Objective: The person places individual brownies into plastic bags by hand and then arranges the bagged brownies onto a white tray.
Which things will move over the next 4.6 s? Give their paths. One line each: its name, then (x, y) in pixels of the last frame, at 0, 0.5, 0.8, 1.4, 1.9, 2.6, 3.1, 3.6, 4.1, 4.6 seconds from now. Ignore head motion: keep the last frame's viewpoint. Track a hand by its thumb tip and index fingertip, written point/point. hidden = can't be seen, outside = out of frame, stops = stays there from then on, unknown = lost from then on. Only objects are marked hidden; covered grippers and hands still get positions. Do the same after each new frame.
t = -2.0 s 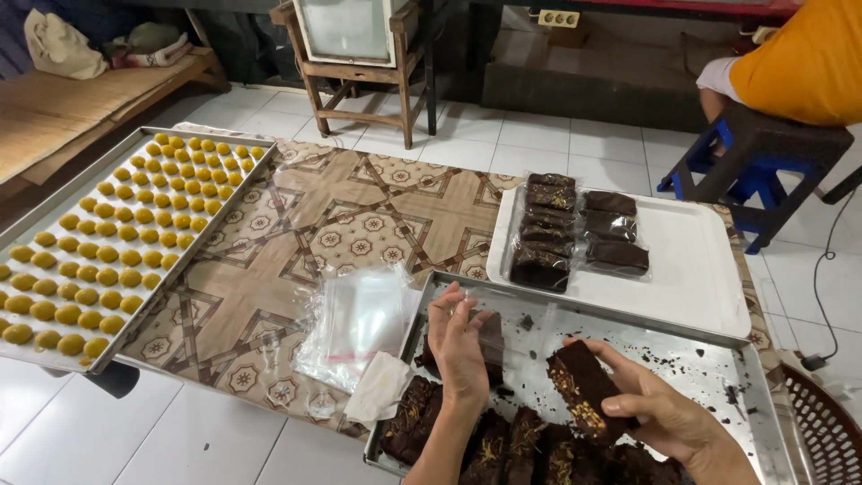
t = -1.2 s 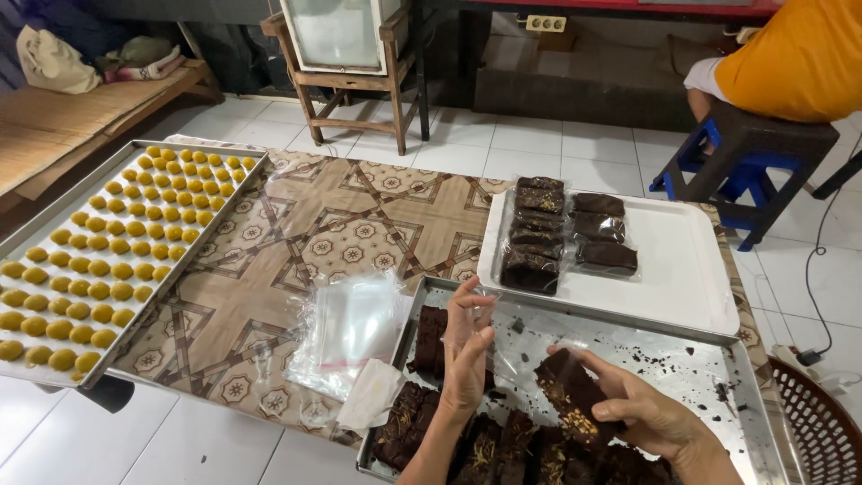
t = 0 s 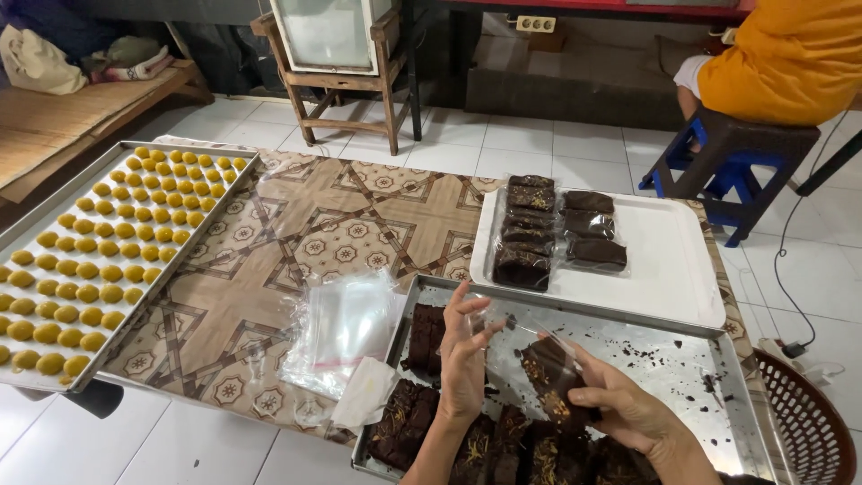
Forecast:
brownie slice with nut topping: (556, 383) (553, 381) (557, 381) (558, 368) (556, 368) (550, 363) (557, 360) (565, 362) (567, 356) (568, 355)
clear plastic bag: (520, 350) (520, 355) (523, 352) (526, 344) (524, 340) (524, 338) (525, 340) (520, 344) (516, 337) (525, 331)
left hand: (484, 336)/(490, 307) (486, 338)/(455, 290) (473, 325)/(483, 303) (475, 340)/(488, 314) (479, 342)/(498, 312) (489, 345)/(498, 303) (504, 346)/(492, 311) (525, 385)/(460, 338) (567, 397)/(552, 369) (543, 370)/(543, 376)
right hand: (566, 394)/(546, 338) (564, 397)/(551, 340) (567, 396)/(553, 339) (562, 381)/(562, 337) (567, 374)/(558, 342) (567, 367)/(554, 338) (571, 367)/(565, 336) (568, 366)/(569, 338) (562, 361)/(569, 332) (563, 361)/(574, 330)

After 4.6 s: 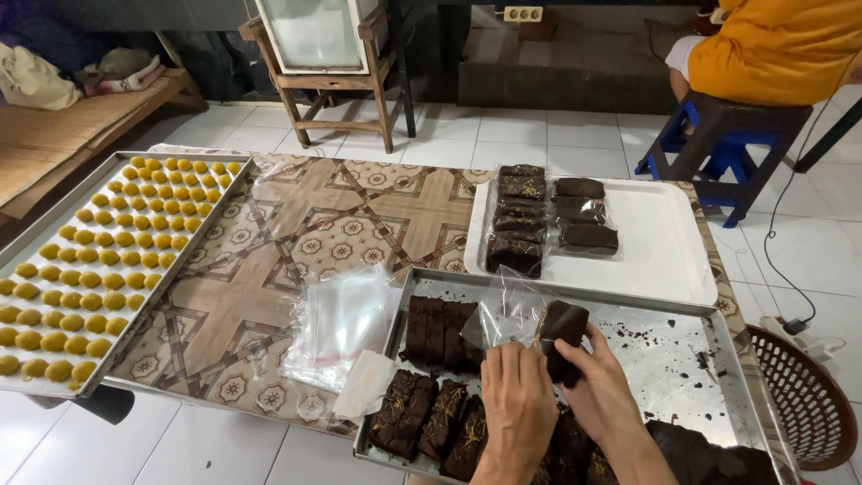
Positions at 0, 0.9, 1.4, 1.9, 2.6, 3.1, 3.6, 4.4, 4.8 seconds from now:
brownie slice with nut topping: (562, 339) (579, 332) (578, 350) (572, 356) (574, 322) (572, 327) (568, 336) (575, 356) (580, 341)
clear plastic bag: (519, 318) (532, 314) (555, 360) (552, 388) (571, 334) (569, 338) (562, 355) (569, 352) (581, 330)
left hand: (537, 355)/(537, 360) (572, 361)/(574, 366) (577, 339)/(556, 286) (555, 339)/(562, 301) (554, 321)/(544, 282) (555, 320)/(547, 293) (531, 306)/(541, 290) (527, 305)/(528, 289) (554, 346)/(551, 351)
right hand: (556, 344)/(567, 314) (590, 327)/(567, 318) (593, 316)/(562, 322) (542, 319)/(554, 302) (586, 354)/(581, 271) (603, 351)/(589, 302) (614, 339)/(595, 307) (608, 325)/(583, 313) (629, 301)/(607, 291)

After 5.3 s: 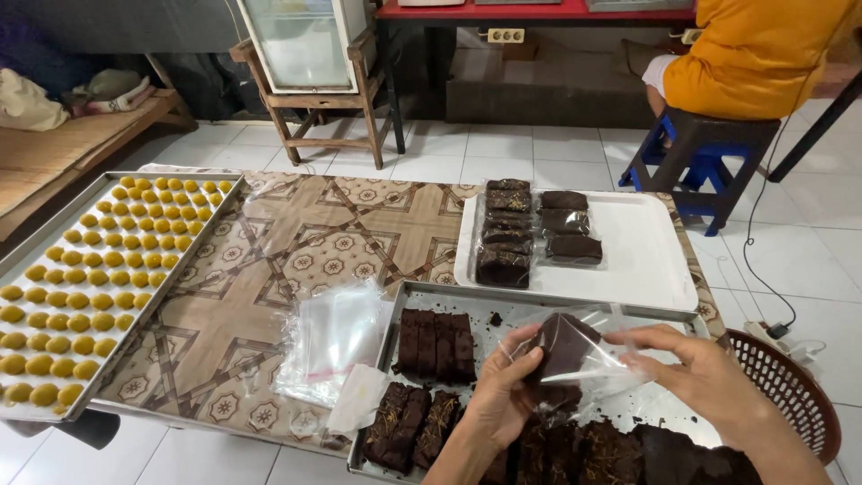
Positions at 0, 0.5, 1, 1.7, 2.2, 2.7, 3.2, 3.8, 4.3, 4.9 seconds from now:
brownie slice with nut topping: (560, 356) (567, 363) (569, 376) (569, 383) (568, 400) (556, 409) (549, 418) (538, 416) (553, 374) (523, 362)
clear plastic bag: (576, 353) (575, 361) (573, 375) (574, 380) (576, 400) (572, 407) (578, 416) (571, 404) (572, 372) (545, 355)
left hand: (545, 355)/(537, 332) (540, 334)/(564, 326) (546, 328)/(570, 315) (553, 330)/(568, 323) (595, 335)/(591, 345) (599, 336)/(592, 345) (601, 346)/(593, 349) (599, 360)/(587, 354) (526, 321)/(537, 317) (528, 339)/(509, 335)
right hand: (621, 357)/(606, 339) (603, 368)/(586, 351) (605, 366)/(586, 361) (590, 366)/(577, 346) (578, 371)/(564, 347) (570, 376)/(552, 369) (568, 367)/(567, 381) (566, 376)/(557, 385) (578, 344)/(554, 342) (616, 338)/(580, 347)

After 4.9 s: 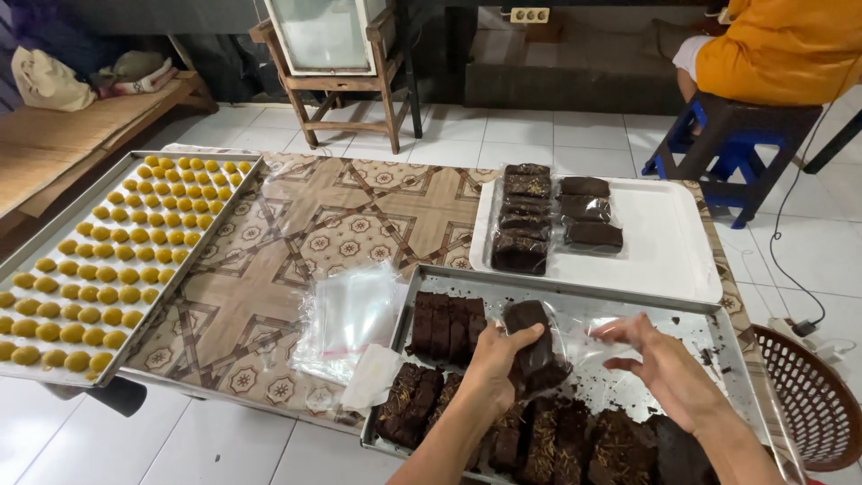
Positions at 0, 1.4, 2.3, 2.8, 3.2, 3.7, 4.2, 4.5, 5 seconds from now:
brownie slice with nut topping: (536, 348) (582, 321) (596, 346) (594, 347) (600, 353) (601, 366) (597, 367) (599, 359) (569, 352)
clear plastic bag: (559, 341) (572, 297) (584, 323) (592, 326) (599, 324) (608, 341) (602, 345) (600, 346) (571, 342)
left hand: (542, 324)/(522, 320) (559, 332)/(534, 328) (559, 337)/(561, 329) (561, 311)/(577, 330) (572, 324)/(576, 329) (580, 332)/(580, 321) (592, 343)/(582, 314) (590, 328)/(592, 302) (583, 336)/(588, 305)
right hand: (633, 326)/(595, 334) (635, 347)/(640, 336) (655, 344)/(653, 333) (664, 335)/(642, 306) (659, 357)/(646, 306) (653, 347)/(662, 307) (610, 327)/(614, 323) (611, 327)/(595, 323) (600, 336)/(577, 325)

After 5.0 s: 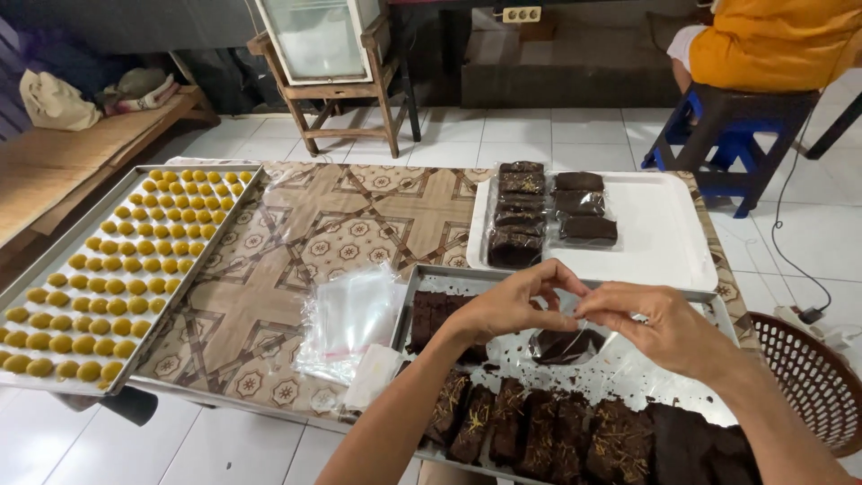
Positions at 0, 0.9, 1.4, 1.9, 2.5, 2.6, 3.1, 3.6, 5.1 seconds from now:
brownie slice with nut topping: (564, 344) (612, 326) (602, 295) (596, 309) (613, 331) (610, 335) (588, 358) (581, 362) (544, 351)
clear plastic bag: (566, 334) (614, 323) (591, 289) (592, 299) (605, 315) (605, 318) (587, 339) (582, 353) (556, 331)
left hand: (576, 327)/(581, 297) (634, 372)/(621, 346) (588, 329)/(578, 309) (579, 324)/(573, 295) (578, 318)/(578, 313) (578, 322)/(579, 315) (573, 330)/(580, 300) (565, 347)/(586, 309) (525, 323)/(530, 322)
right hand: (594, 327)/(572, 317) (648, 285)/(633, 263) (642, 271)/(619, 261) (633, 289)/(613, 275) (643, 300)/(622, 283) (644, 301)/(625, 285) (591, 320)/(594, 295) (593, 311)/(586, 312) (624, 344)/(627, 333)

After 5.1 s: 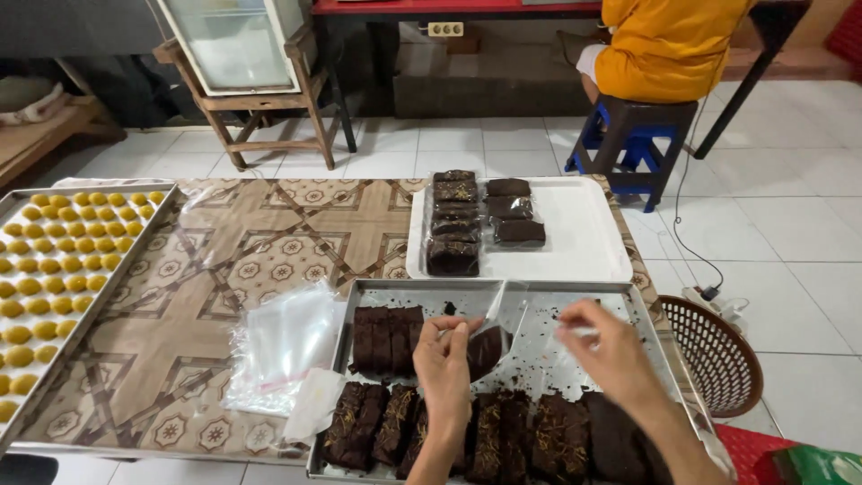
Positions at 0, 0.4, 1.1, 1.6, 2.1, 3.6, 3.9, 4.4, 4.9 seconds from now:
brownie slice with nut topping: (483, 352) (499, 347) (527, 338) (529, 346) (527, 349) (541, 319) (547, 316) stops
clear plastic bag: (493, 331) (506, 311) (525, 315) (525, 321) (530, 325) (541, 311) (548, 311) stops
left hand: (464, 327)/(468, 325) (494, 320)/(497, 320) (478, 314)/(474, 305) (494, 309)/(493, 318) (497, 306)/(499, 321) (508, 306)/(505, 320) (512, 311)/(507, 319) (511, 315)/(505, 326) (511, 326)/(507, 310)
right hand: (556, 336)/(558, 325) (488, 367)/(507, 333) (559, 319)/(554, 320) (560, 320)/(555, 318) (555, 317)/(554, 319) (579, 305)/(581, 311) (588, 309)/(586, 314) (591, 314)/(588, 318) (588, 314)/(598, 312)

